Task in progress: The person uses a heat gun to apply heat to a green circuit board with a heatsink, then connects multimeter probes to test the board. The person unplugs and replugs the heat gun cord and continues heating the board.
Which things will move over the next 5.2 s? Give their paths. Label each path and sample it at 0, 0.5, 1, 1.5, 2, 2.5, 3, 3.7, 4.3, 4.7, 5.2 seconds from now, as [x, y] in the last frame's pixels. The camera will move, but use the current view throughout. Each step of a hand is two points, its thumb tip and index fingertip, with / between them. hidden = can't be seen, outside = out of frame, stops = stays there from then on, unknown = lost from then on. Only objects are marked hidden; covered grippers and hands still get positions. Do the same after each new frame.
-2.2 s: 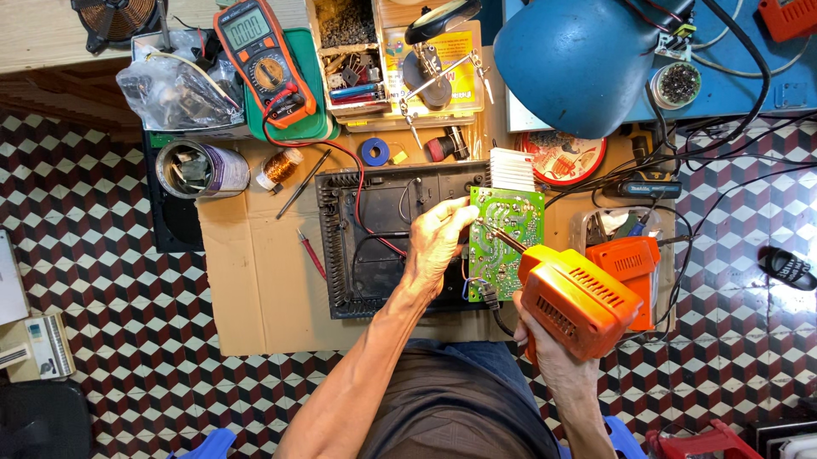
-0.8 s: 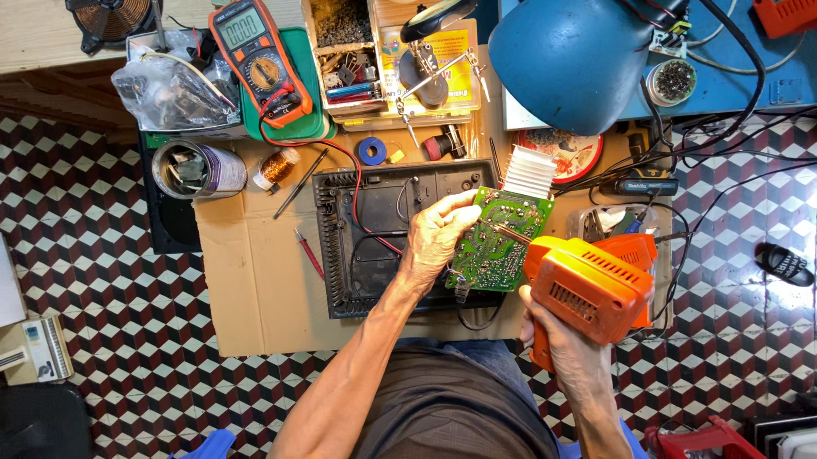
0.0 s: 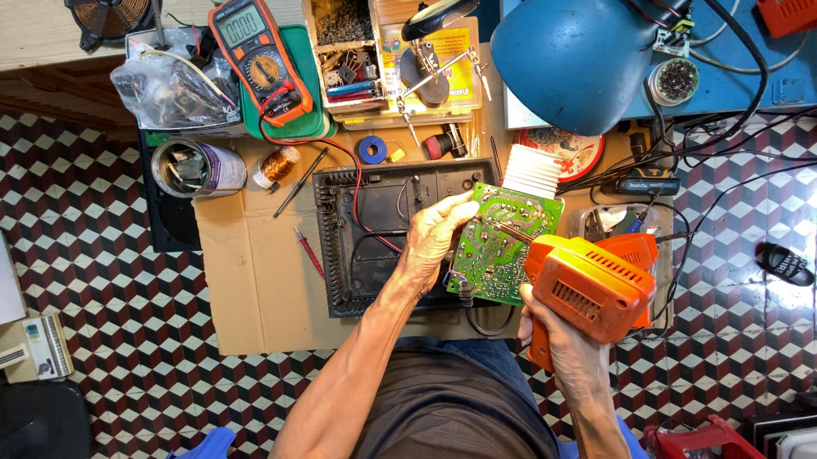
green circuit board with heatsink: [506, 237] [504, 241] [503, 242] [500, 242] [465, 257] [474, 281] [454, 277] [445, 280] [415, 296] [413, 314] [421, 308]
orange soldering gun: [585, 288] [588, 292] [583, 290] [579, 297] [680, 314] [649, 264] [641, 264] [732, 257] [539, 232] [489, 197] [469, 184]
left hand: [471, 209]/[482, 194] [465, 205]/[479, 197] [469, 209]/[482, 200] [464, 210]/[473, 199] [425, 230]/[436, 217] [429, 261]/[431, 243] [418, 260]/[416, 237] [415, 255]/[413, 234] [378, 282]/[376, 263] [376, 302]/[378, 283] [390, 295]/[386, 276]
right hand: [527, 295]/[527, 300] [528, 298]/[528, 303] [526, 299]/[525, 298] [521, 302]/[525, 296] [690, 345]/[730, 331] [657, 294]/[694, 271] [653, 295]/[681, 268] [731, 290]/[778, 278] [559, 264]/[584, 234] [501, 225]/[523, 198] [479, 212]/[503, 187]

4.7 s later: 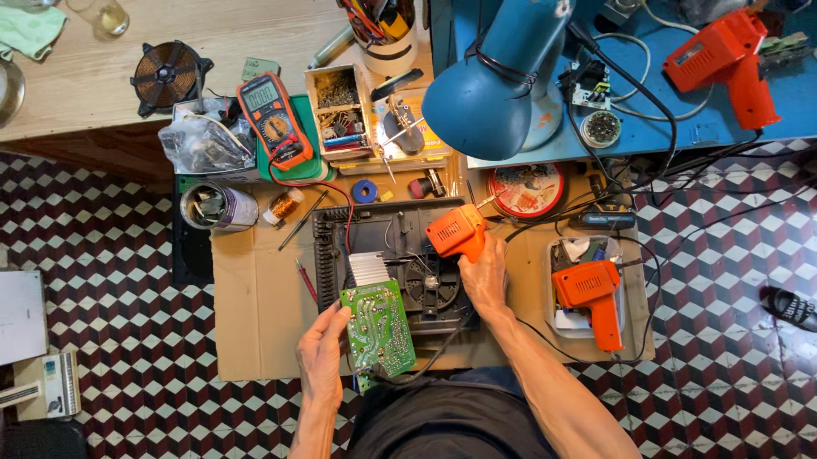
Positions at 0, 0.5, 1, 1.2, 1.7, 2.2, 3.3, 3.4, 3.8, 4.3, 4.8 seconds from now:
green circuit board with heatsink: [377, 326] [384, 321] [389, 316] [387, 313] [393, 310] [417, 322] [423, 298] [428, 295] [422, 286] [424, 288] [453, 293]
orange soldering gun: [458, 232] [442, 221] stops
orange soldering gun: [588, 288] [588, 288] [588, 288] [584, 282] [573, 289] [627, 286] [812, 175] outside outside [803, 97] [803, 97]
left hand: [343, 312]/[348, 298] [354, 306]/[355, 292] [362, 297]/[364, 283] [360, 292]/[364, 278] [365, 294]/[360, 281] [389, 311]/[383, 295] [395, 288]/[388, 276] [400, 283]/[393, 270] [393, 277]/[384, 266] [395, 282]/[388, 271] [426, 277]/[421, 260]
right hand: [465, 255]/[484, 231] [447, 244]/[468, 222] [460, 246]/[482, 226] [570, 292]/[595, 287] [577, 335]/[614, 316] [662, 346]/[657, 335] [814, 225]/[812, 230] outside [800, 123]/[803, 136] [746, 118]/[768, 103] [625, 230]/[627, 214]

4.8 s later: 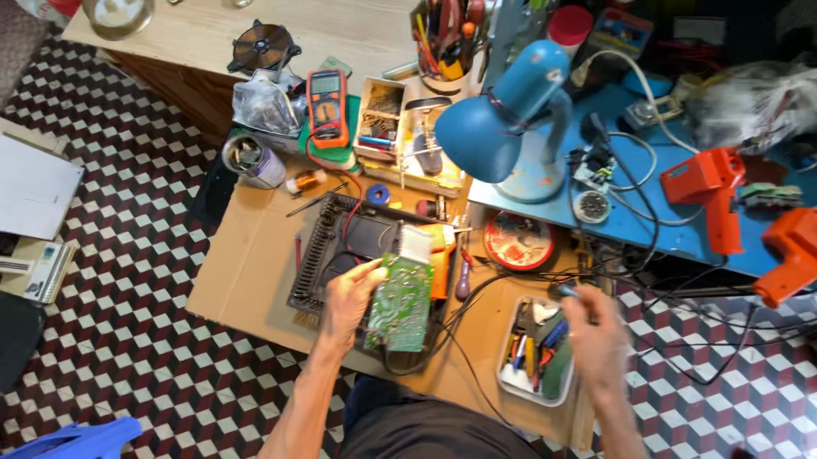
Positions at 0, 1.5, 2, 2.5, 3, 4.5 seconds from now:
green circuit board with heatsink: [401, 298] [432, 234] [443, 242] [441, 241] [437, 238] [391, 274]
left hand: [383, 273]/[387, 261] [429, 213]/[438, 204] [430, 200]/[444, 203] [431, 201]/[445, 203] [428, 200]/[444, 205] [379, 236]/[391, 246]
right hand: [571, 302]/[580, 291] [458, 220]/[469, 213] [479, 226]/[498, 224] [474, 219]/[494, 217] [472, 215]/[489, 214] [556, 341]/[566, 345]

